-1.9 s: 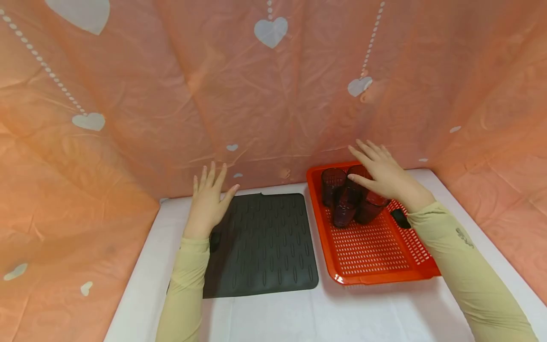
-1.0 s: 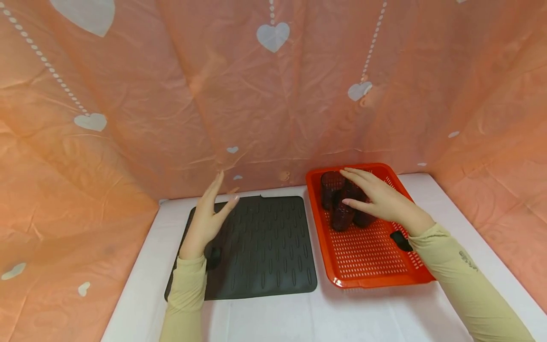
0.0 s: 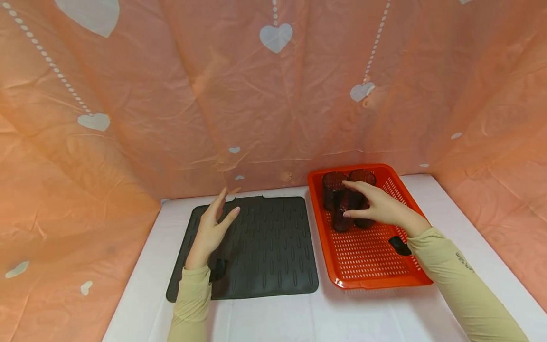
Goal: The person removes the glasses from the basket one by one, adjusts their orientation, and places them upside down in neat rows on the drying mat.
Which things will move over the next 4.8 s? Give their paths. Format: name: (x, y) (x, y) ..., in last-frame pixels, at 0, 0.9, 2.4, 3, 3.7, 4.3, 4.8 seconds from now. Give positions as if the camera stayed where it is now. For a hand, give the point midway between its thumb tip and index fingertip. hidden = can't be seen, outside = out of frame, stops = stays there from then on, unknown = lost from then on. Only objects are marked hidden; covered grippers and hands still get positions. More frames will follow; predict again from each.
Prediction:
dark purple drinking glass: (344, 213) (344, 213) (346, 212) (347, 215) (353, 196) (347, 195) (341, 188)
left hand: (229, 198) (228, 203) (232, 205) (232, 207) (232, 208) (234, 209) (237, 211)
right hand: (341, 199) (341, 201) (342, 204) (342, 206) (350, 185) (343, 181) (335, 176)

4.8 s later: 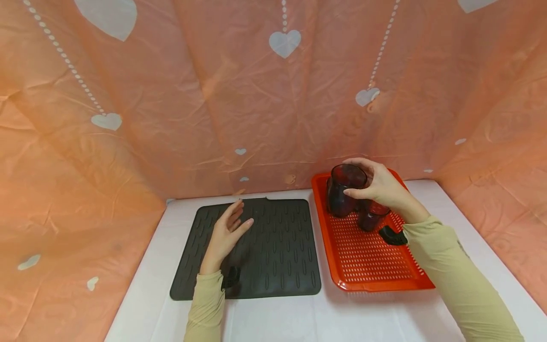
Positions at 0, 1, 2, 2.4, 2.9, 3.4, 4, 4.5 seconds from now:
dark purple drinking glass: (345, 190) (330, 187) (301, 198) (298, 199) (294, 201) (292, 201) stops
left hand: (243, 211) (260, 203) (277, 205) (282, 207) (288, 210) (290, 210) (285, 210) (279, 210)
right hand: (340, 178) (322, 175) (294, 187) (290, 189) (286, 191) (285, 191) (290, 186) (294, 188)

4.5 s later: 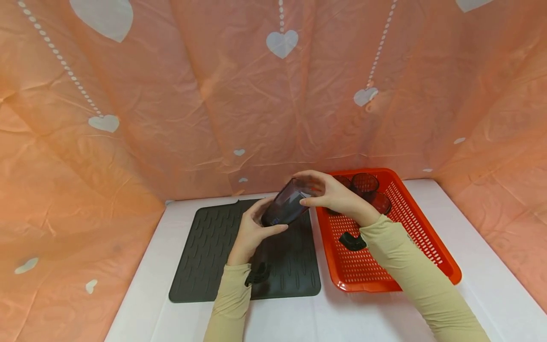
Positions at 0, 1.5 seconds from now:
dark purple drinking glass: (287, 203) (260, 201)
left hand: (278, 211) (247, 205)
right hand: (293, 189) (316, 179)

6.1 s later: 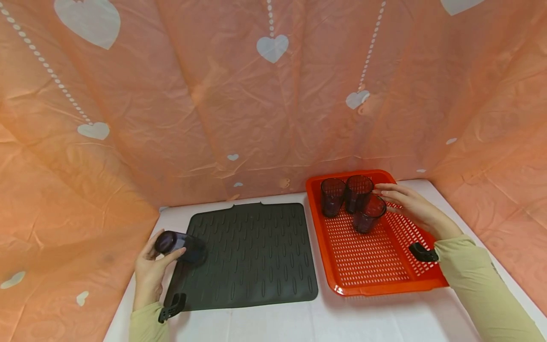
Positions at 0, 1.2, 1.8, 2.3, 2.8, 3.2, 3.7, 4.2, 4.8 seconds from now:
right hand: (376, 189) (375, 191) (368, 200) (368, 203) (366, 206) stops

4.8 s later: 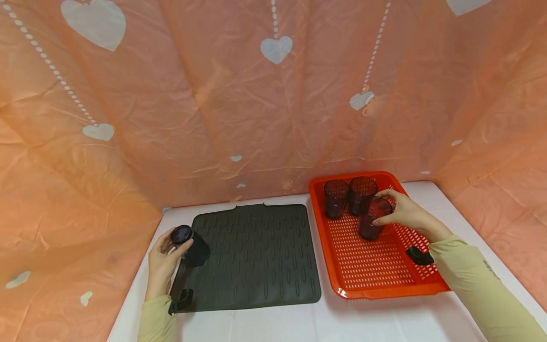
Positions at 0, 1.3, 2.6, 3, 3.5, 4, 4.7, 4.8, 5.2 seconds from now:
dark purple drinking glass: (374, 219) (383, 212) (350, 201) (342, 202) (333, 203) (326, 203) (317, 199) (315, 198) (308, 198)
left hand: (180, 234) (180, 234) (178, 233) (179, 233) (179, 229) (177, 222) (207, 211) (211, 211) (222, 210)
right hand: (371, 210) (382, 195) (354, 188) (345, 190) (337, 192) (330, 192) (324, 187) (323, 187) (318, 185)

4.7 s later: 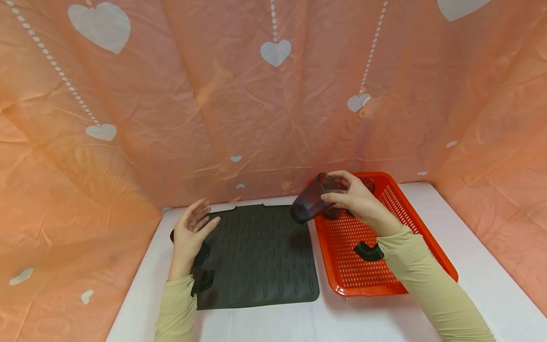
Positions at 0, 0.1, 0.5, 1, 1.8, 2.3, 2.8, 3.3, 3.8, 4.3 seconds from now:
dark purple drinking glass: (315, 199) (314, 198) (307, 197) (302, 198) (295, 201) (291, 204) (288, 206) (282, 207) (272, 212) (255, 218)
left hand: (207, 210) (211, 210) (223, 209) (246, 212) (273, 214) (278, 214) (276, 216) (270, 216) (258, 219) (240, 224)
right hand: (322, 186) (321, 186) (316, 185) (311, 185) (304, 188) (299, 190) (295, 192) (293, 194) (294, 194) (308, 188)

